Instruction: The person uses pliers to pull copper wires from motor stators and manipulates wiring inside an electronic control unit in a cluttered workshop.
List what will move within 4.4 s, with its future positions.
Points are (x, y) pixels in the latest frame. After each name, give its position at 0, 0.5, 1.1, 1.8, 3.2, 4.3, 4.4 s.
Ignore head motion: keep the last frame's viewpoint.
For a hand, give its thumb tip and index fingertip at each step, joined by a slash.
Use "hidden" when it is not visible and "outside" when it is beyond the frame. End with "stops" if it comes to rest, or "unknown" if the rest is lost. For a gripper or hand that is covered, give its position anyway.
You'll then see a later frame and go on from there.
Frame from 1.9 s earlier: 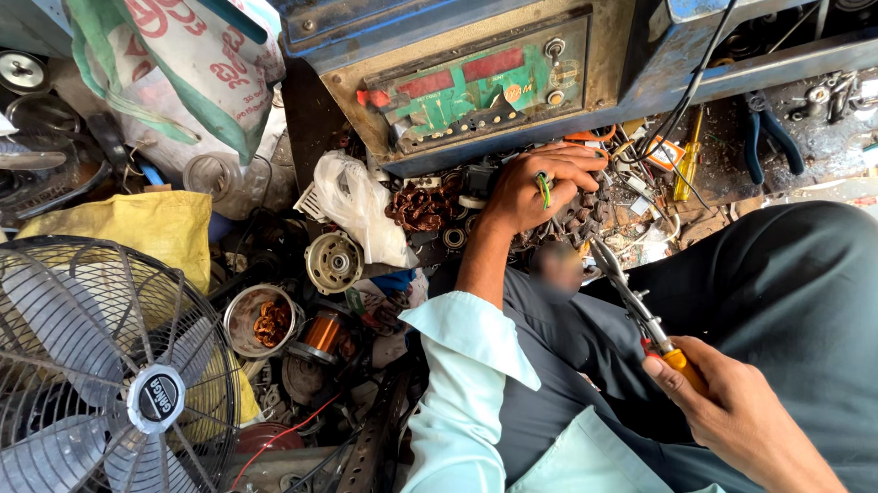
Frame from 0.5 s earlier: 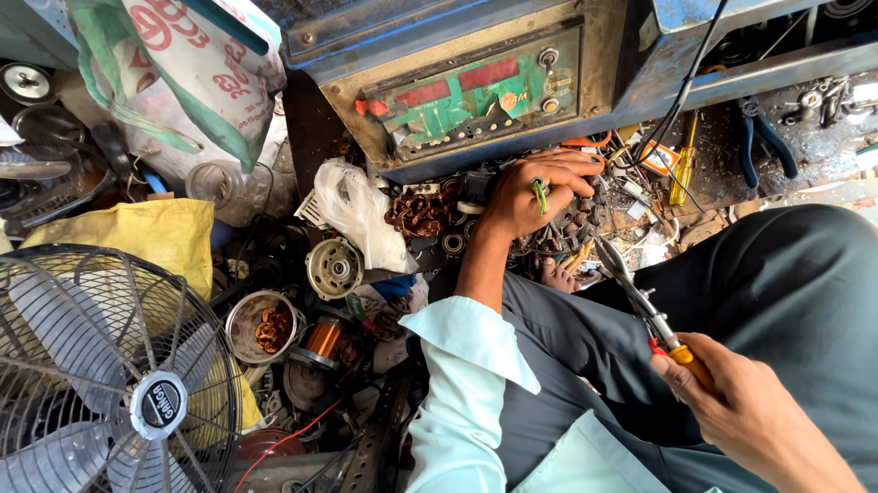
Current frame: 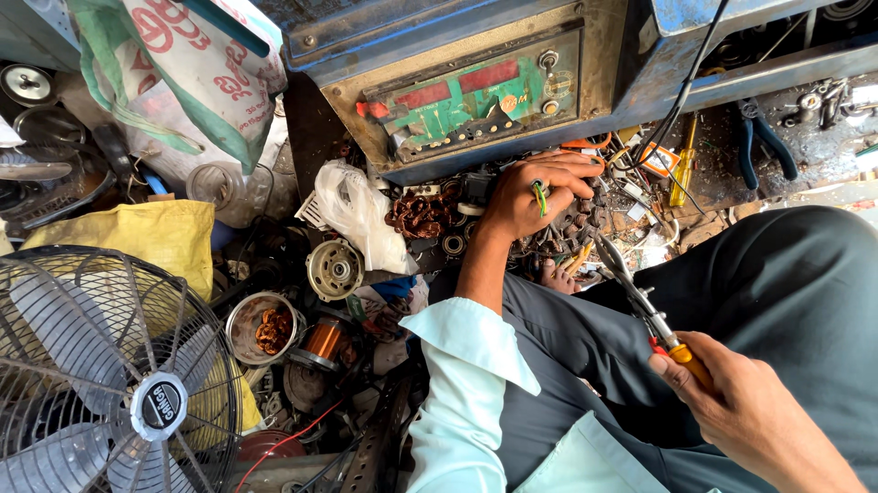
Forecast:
red and yellow handled cutting pliers: (657, 325) (656, 325) (645, 331) (642, 341) (646, 323) (672, 304) (672, 305)
right hand: (658, 364)/(676, 350) (652, 360)/(672, 342) (645, 364)/(658, 343) (640, 370)/(634, 360) (642, 345)/(659, 335) (685, 339)/(677, 294) (696, 340)/(687, 292)

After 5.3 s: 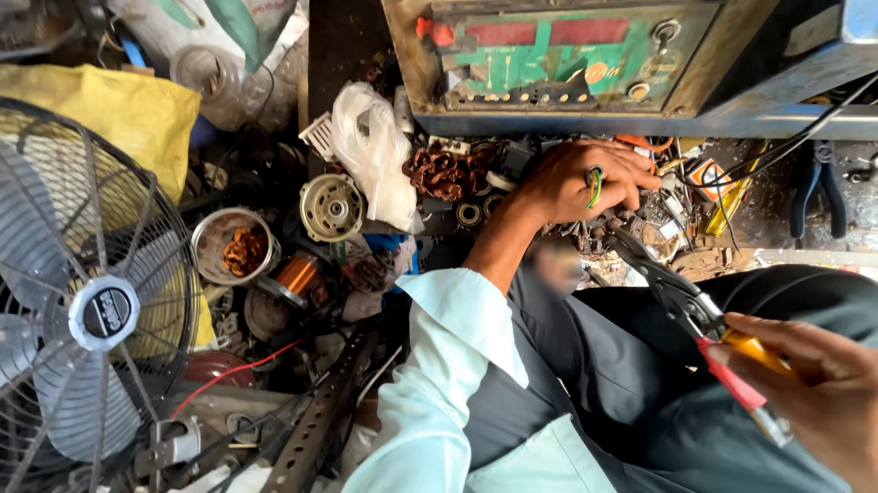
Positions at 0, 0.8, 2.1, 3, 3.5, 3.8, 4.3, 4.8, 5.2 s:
red and yellow handled cutting pliers: (707, 326) (673, 320) (647, 318) (646, 324) (628, 324) (625, 320) (644, 323) (632, 339) (626, 340)
left hand: (626, 187)/(626, 206) (634, 192)/(630, 207) (621, 192)/(649, 187) (632, 186)/(649, 165) (627, 183)/(654, 176) (617, 185)/(648, 173) (605, 177)/(632, 169) (605, 182)/(635, 174) (616, 181)/(642, 179)
right hand: (728, 358)/(733, 326) (689, 374)/(708, 356) (627, 330)/(645, 349) (614, 337)/(630, 363) (600, 341)/(626, 363) (613, 347)/(634, 345) (651, 364)/(672, 366) (635, 364)/(621, 376) (628, 353)/(640, 372)

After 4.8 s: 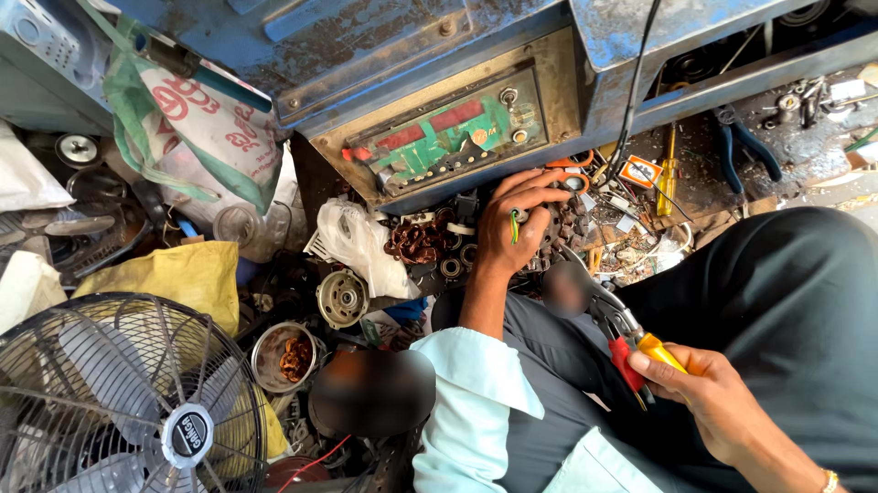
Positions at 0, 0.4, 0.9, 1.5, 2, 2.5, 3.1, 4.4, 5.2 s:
red and yellow handled cutting pliers: (631, 337) (629, 338) (631, 339) (626, 330) (623, 324) (609, 330) (624, 334) (620, 334) (664, 332)
motor stator with green and yellow leads: (547, 223) (543, 232) (542, 234) (538, 235) (536, 232) (539, 231) (536, 233) (535, 236) (545, 235)
right hand: (639, 360)/(635, 375) (633, 351)/(654, 366) (603, 351)/(628, 377) (602, 353)/(654, 380) (611, 354)/(625, 357) (636, 360)/(648, 350) (612, 358)/(640, 358) (606, 368)/(620, 374) (647, 364)/(670, 365)

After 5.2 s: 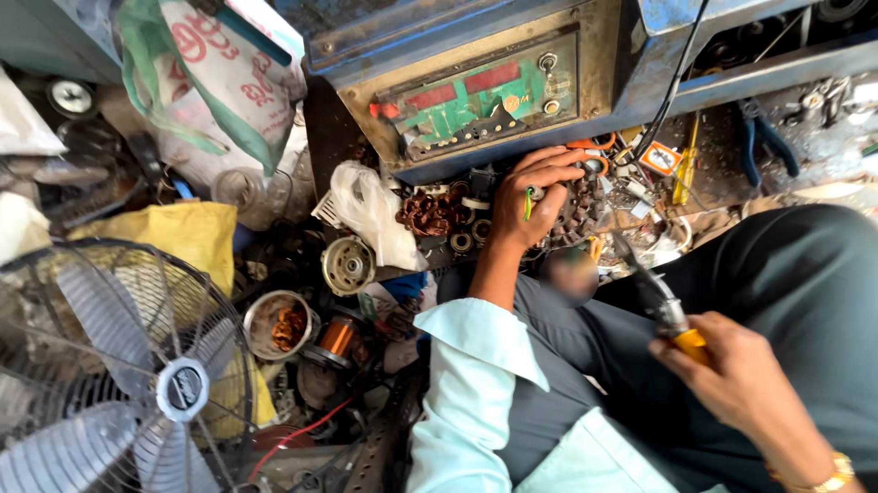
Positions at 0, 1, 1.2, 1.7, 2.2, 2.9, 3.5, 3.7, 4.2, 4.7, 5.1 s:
red and yellow handled cutting pliers: (669, 314) (657, 311) (656, 293) (664, 295) (664, 298) (658, 302) (651, 313) (652, 313) (641, 305) stops
left hand: (557, 185)/(578, 172) (560, 188)/(579, 174) (562, 187)/(581, 175) (569, 195)/(590, 184) (565, 198)/(586, 184) (562, 200)/(587, 194) (567, 202)/(590, 194) (569, 200)/(592, 193) (569, 198)/(589, 190) (565, 192)/(583, 187) (562, 194)/(581, 185)
right hand: (650, 344)/(672, 346) (651, 340)/(669, 309) (666, 322)/(671, 290) (667, 317)/(700, 306) (700, 340)/(694, 291) (689, 330)/(701, 316) (645, 330)/(647, 340) (642, 344)/(646, 350) (632, 336)/(667, 352) (643, 336)/(659, 317) (650, 329)/(662, 349)

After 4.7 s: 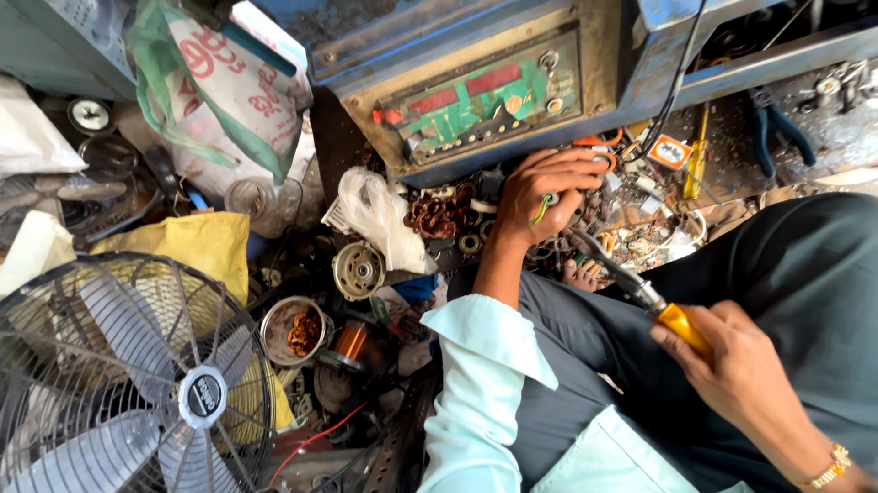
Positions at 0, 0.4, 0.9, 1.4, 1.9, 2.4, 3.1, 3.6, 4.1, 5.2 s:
red and yellow handled cutting pliers: (652, 300) (657, 303) (623, 330) (654, 306) (647, 315) (640, 309) (672, 271) (646, 318) (664, 310) (634, 313)
left hand: (575, 191)/(593, 185) (571, 193)/(591, 184) (569, 191)/(590, 184) (563, 180)/(586, 172) (563, 188)/(585, 176) (563, 188)/(585, 174) (565, 180)/(586, 167) (571, 190)/(590, 178) (572, 196)/(592, 183) (565, 181)/(586, 173)
right hand: (659, 336)/(675, 316) (666, 328)/(679, 349) (621, 362)/(616, 366) (652, 334)/(654, 342) (626, 342)/(643, 358) (623, 339)/(649, 352) (702, 315)/(716, 285) (665, 367)/(650, 359) (688, 347)/(668, 339) (655, 375)/(624, 320)

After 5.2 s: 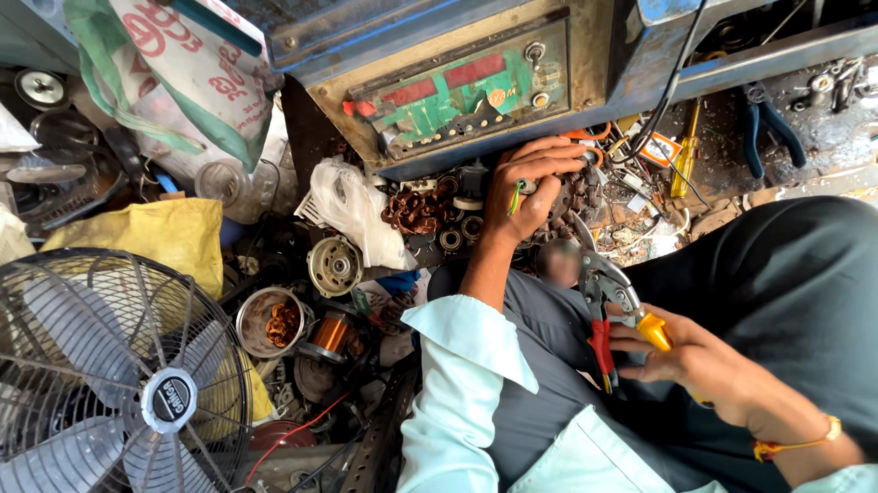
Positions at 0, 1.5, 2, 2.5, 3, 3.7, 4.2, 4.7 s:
red and yellow handled cutting pliers: (620, 308) (637, 311) (633, 312) (630, 301) (635, 303) (642, 308) (624, 308) (617, 316)
left hand: (553, 173)/(575, 164) (555, 180)/(577, 170) (561, 190)/(580, 178) (565, 182)/(582, 172) (565, 181)/(582, 171) (563, 177)/(581, 166) (556, 180)/(576, 171) (554, 180)/(576, 170)
right hand: (640, 371)/(610, 314) (647, 363)/(639, 353) (606, 337)/(635, 361) (609, 327)/(648, 360) (620, 328)/(649, 338) (645, 343)/(657, 344) (605, 325)/(620, 323) (609, 335)/(625, 332)

